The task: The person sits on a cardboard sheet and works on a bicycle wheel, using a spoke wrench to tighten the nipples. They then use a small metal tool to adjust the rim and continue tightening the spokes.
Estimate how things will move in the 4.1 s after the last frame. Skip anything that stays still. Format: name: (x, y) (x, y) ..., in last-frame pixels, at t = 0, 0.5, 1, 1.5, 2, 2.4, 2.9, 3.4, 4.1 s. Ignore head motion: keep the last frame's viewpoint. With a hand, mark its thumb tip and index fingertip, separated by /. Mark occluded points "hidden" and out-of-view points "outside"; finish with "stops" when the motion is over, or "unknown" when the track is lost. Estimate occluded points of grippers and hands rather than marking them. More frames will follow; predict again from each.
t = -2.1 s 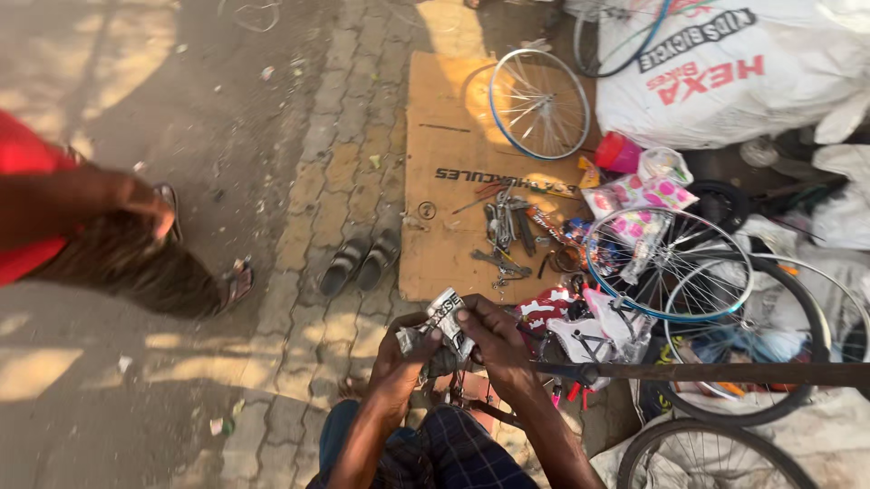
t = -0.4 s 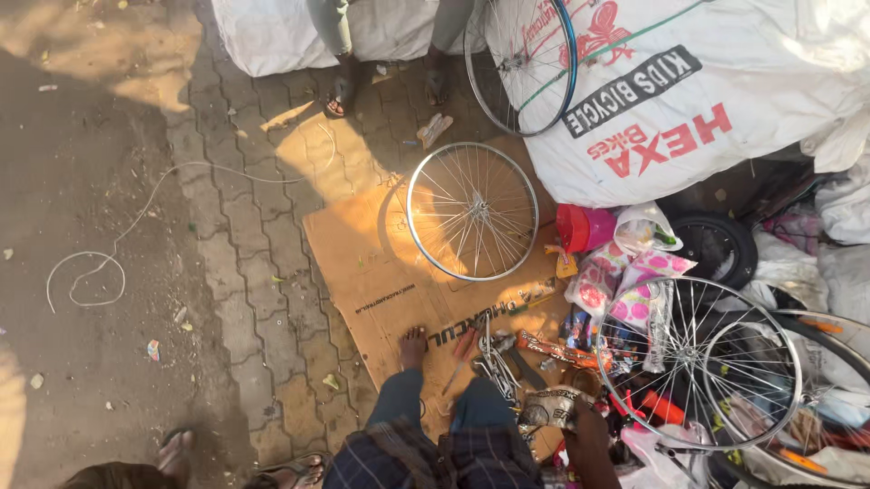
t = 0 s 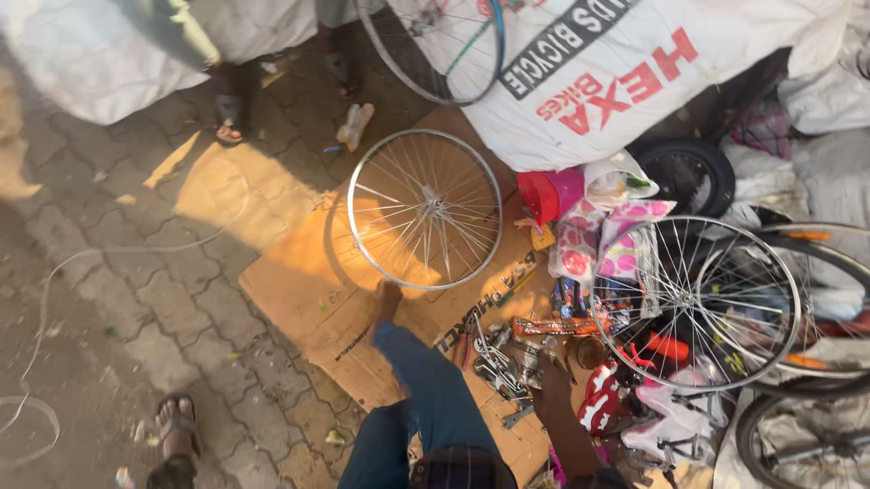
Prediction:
silver printed plastic parts packet: (533, 364) (511, 257) (503, 262) (482, 292) (470, 294) (470, 292) (466, 290) (453, 291) (459, 299)
left hand: (252, 365)/(240, 362) (345, 246)/(338, 241) (497, 247)/(506, 216) (465, 296)/(468, 287) (457, 302)/(464, 291) (469, 297)/(476, 290) (468, 293)/(474, 283) (447, 290)/(454, 271) (447, 306)/(454, 274)
right hand: (543, 343)/(537, 341) (523, 235)/(521, 239) (508, 239)/(505, 242) (511, 293)/(503, 291) (480, 308)/(481, 304) (476, 311)/(477, 304) (479, 323)/(482, 318) (455, 336)/(468, 333) (534, 424)/(535, 419)

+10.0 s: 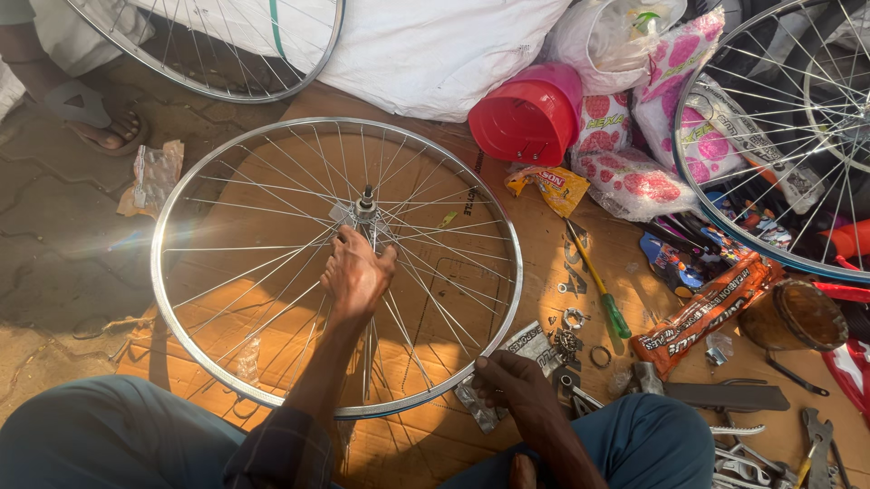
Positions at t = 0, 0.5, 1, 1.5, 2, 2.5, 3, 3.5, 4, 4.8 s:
silver spoked bicycle wheel: (343, 258) (342, 259) (356, 264) (383, 301) (386, 293) (385, 298) (389, 296) stops
left hand: (392, 245)/(349, 232) (391, 225)/(379, 234) (402, 235)/(400, 246) (442, 295)/(441, 298) (414, 300)/(394, 266) (505, 381)/(506, 354) (551, 389)/(556, 384) (549, 391)/(555, 385) (560, 388)/(556, 372) (550, 390)/(554, 351)
right hand: (483, 360)/(479, 380) (483, 361)/(481, 376) (510, 356)/(508, 369) (583, 386)/(571, 397) (583, 407)/(571, 393) (565, 414)/(571, 408) (569, 421)/(574, 417) (566, 421)/(573, 413) (564, 417)/(558, 406) (605, 372)/(598, 361)

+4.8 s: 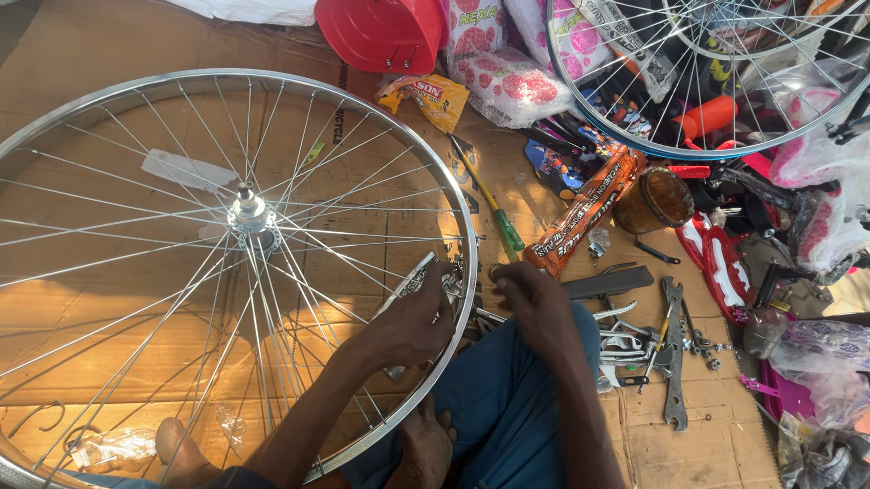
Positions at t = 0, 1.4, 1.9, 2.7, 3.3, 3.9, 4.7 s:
silver spoked bicycle wheel: (239, 253) (242, 263) (243, 263) (251, 264) (246, 267) (248, 268) (242, 274)
left hand: (447, 316)/(448, 276) (454, 343)/(460, 300) (451, 344)/(454, 306) (464, 290)/(456, 282) (479, 302)/(463, 295) (475, 304)/(461, 280) (377, 281)/(378, 252)
right hand: (498, 285)/(491, 276) (440, 247)/(445, 238) (508, 212)/(501, 212) (491, 303)/(492, 295) (490, 300)/(485, 289) (489, 298)/(491, 291) (492, 298)/(482, 288)

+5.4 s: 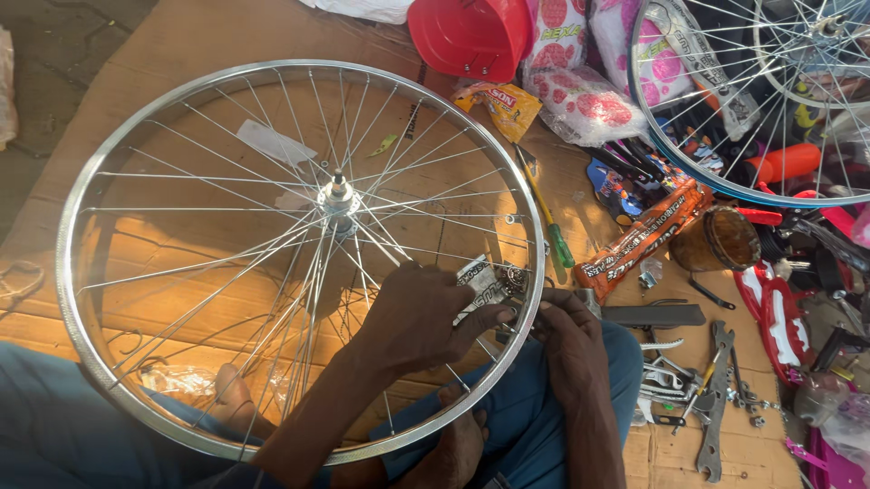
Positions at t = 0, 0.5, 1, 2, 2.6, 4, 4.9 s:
left hand: (496, 313)/(460, 314) (334, 268)/(326, 246) (360, 265)/(361, 228) (515, 303)/(510, 285) (516, 302)/(504, 286) (524, 286)/(518, 273) (524, 291)/(518, 276)
right hand: (544, 307)/(537, 298) (542, 305)/(537, 296) (541, 305)/(536, 296) (538, 315)/(535, 307) (534, 322)/(539, 317) (532, 316)/(531, 306) (531, 312)/(528, 303)

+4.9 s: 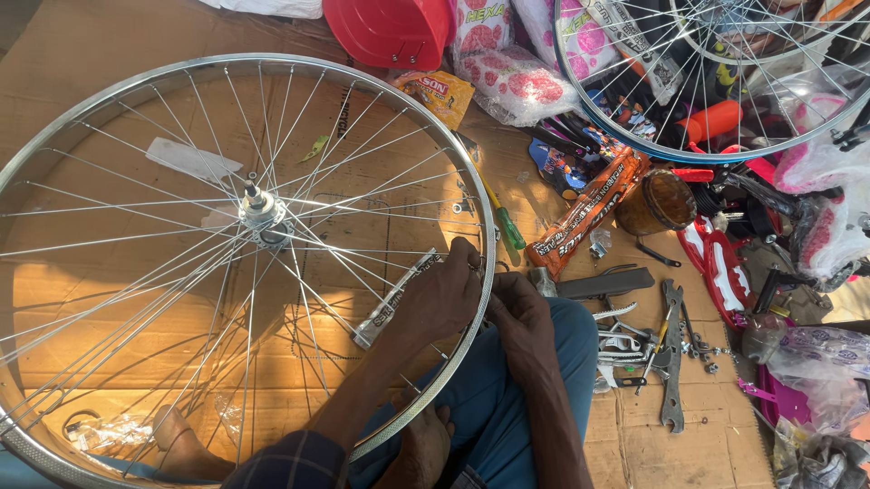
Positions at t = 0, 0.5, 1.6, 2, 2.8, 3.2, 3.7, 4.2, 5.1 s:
silver spoked bicycle wheel: (247, 250) (247, 256) (252, 255) (262, 258) (265, 254) (264, 260) (248, 256) stops
left hand: (474, 276)/(468, 262) (476, 273)/(469, 251) (474, 284)/(470, 245) (365, 252)/(366, 222) (262, 244)/(276, 246) (303, 255)/(313, 251) (307, 250)/(307, 261) (284, 252)/(295, 251) (375, 279)/(348, 291)
right hand: (484, 295)/(481, 287) (485, 292)/(482, 286) (483, 293)/(481, 287) (521, 318)/(513, 303) (460, 355)/(457, 369) (488, 288)/(485, 297) (491, 292)/(483, 301) (471, 317)/(463, 314) (500, 332)/(493, 335)

